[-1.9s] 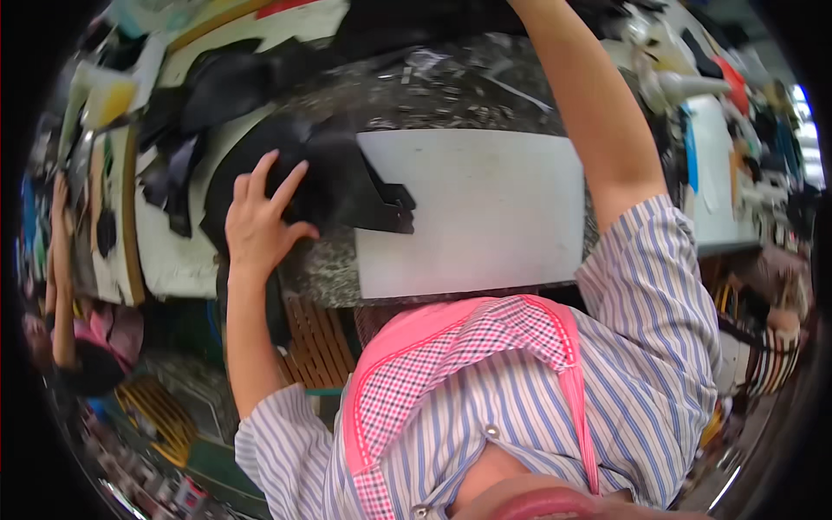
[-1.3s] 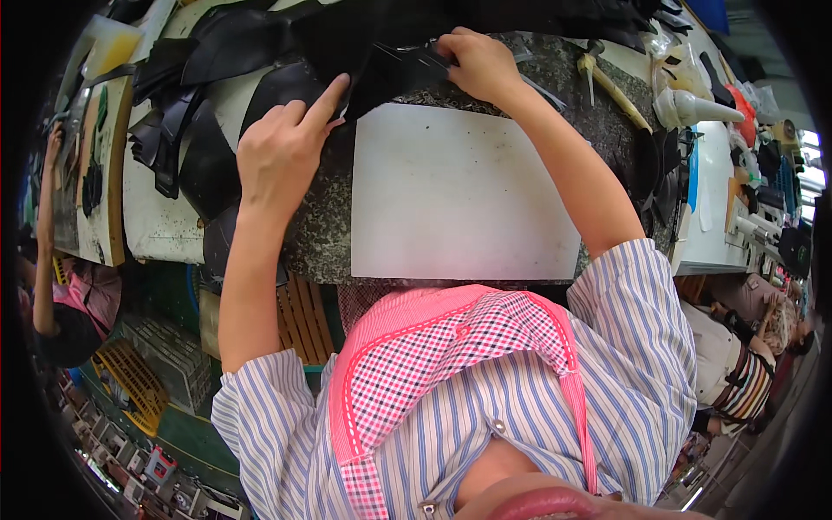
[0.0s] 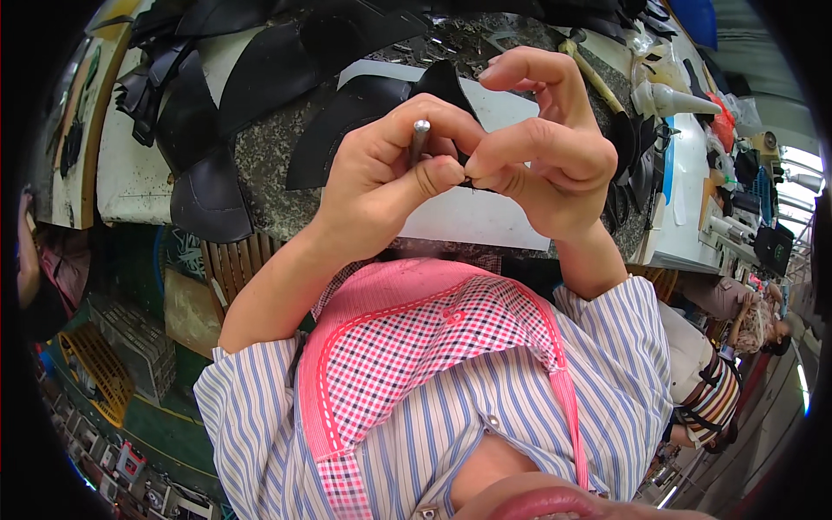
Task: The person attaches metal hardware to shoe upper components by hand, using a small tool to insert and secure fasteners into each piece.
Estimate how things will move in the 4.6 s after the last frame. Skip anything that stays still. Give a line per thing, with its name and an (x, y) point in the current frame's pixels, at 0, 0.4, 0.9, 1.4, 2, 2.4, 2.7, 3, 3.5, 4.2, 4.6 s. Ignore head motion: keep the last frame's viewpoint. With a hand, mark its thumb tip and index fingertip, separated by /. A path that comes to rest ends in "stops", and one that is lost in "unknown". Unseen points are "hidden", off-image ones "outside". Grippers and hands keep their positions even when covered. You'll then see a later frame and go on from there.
black leather shoe upper: (383, 110) (383, 110) (429, 146) (397, 153) (408, 139) (402, 153) (420, 186) (418, 199) (415, 199) (398, 163) outside
small metal rod tool: (420, 138) (404, 149) (341, 130) (350, 138) (353, 152) (327, 141) (335, 159) (328, 156) (316, 150) (296, 142) (248, 64)
small metal fastener: (467, 177) (475, 155) (433, 236) (403, 150) (402, 158) hidden hidden hidden hidden hidden hidden
left hand: (468, 169)/(479, 140) (447, 141)/(444, 99) (374, 147)/(371, 123) (381, 148)/(390, 135) (407, 171)/(392, 145) (368, 174)/(362, 155) (378, 170)/(376, 157) (369, 159)/(369, 150) (365, 167)/(361, 148) (356, 150)/(331, 133) (299, 83)/(271, 33)
right hand: (467, 183)/(474, 163) (495, 149)/(509, 137) (441, 219)/(447, 203) (410, 160)/(418, 146) (411, 163)/(418, 161) (399, 169)/(414, 111) (402, 181)/(410, 150) (411, 171)/(425, 149) (401, 185)/(419, 166) (391, 141)/(405, 106) outside

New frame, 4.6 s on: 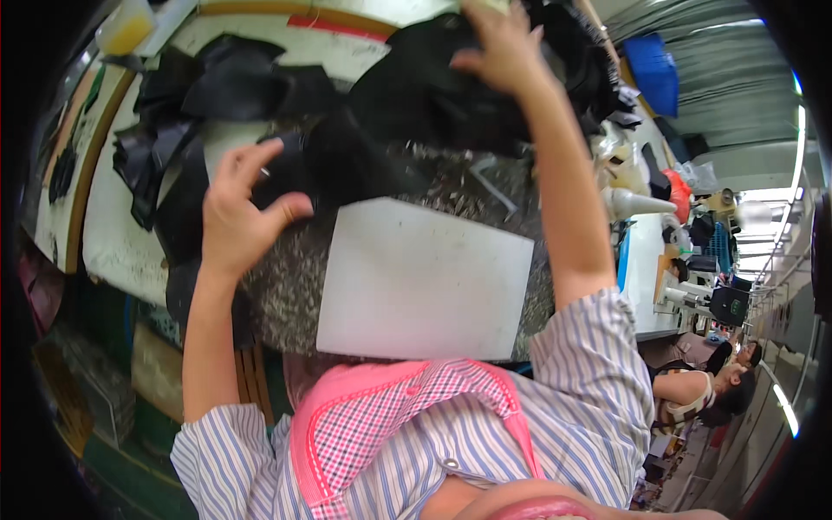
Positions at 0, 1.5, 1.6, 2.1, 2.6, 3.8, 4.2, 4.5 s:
black leather shoe upper: (331, 156) (397, 214) (412, 216) (406, 198) (406, 198) (406, 198) (391, 223) (388, 221)
small metal rod tool: (264, 173) hidden hidden (365, 317) (372, 294) (362, 309) (305, 225) (334, 242)
small metal fastener: hidden hidden (517, 139) (435, 303) hidden (415, 316) (383, 265) (392, 259)
left hand: (314, 205)/(291, 142) (398, 285)/(423, 259) (409, 295)/(428, 257) (417, 296)/(416, 271) (404, 311)/(398, 299) (413, 311)/(406, 302) (352, 249)/(336, 211) (346, 242)/(343, 210)
right hand: (479, 44)/outside (460, 155)/(459, 149) (515, 152)/(518, 145) (447, 326)/(466, 314) (424, 332)/(441, 328) (406, 322)/(418, 309) (397, 269)/(387, 248) (397, 264)/(392, 243)

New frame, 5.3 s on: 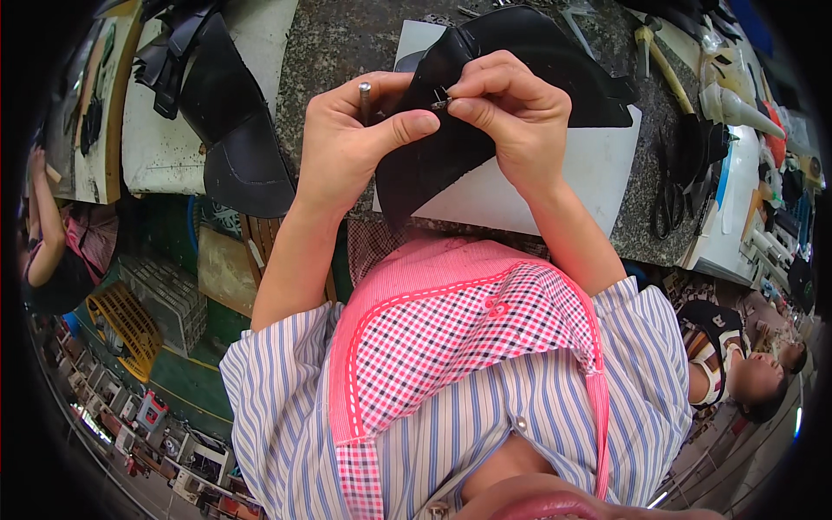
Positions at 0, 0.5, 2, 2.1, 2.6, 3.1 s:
black leather shoe upper: (449, 104) (456, 102) (432, 109) (468, 109) outside hidden
black leather shoe upper: hidden (595, 104) (595, 104) (595, 104) (595, 104) (481, 103)
small metal rod tool: (365, 103) (385, 140) hidden hidden (450, 106) hidden
small metal fastener: (441, 101) (445, 118) hidden hidden hidden hidden
left hand: (436, 121)/(429, 82) (443, 129)/(425, 99) (425, 93)/(400, 86) (453, 102)/(441, 89) (504, 136)/(480, 45) (476, 187)/(514, 161)
right hand: (450, 106)/(458, 92) (455, 118)/(463, 110) (467, 122)/(488, 106) (495, 129)/(526, 110) unknown

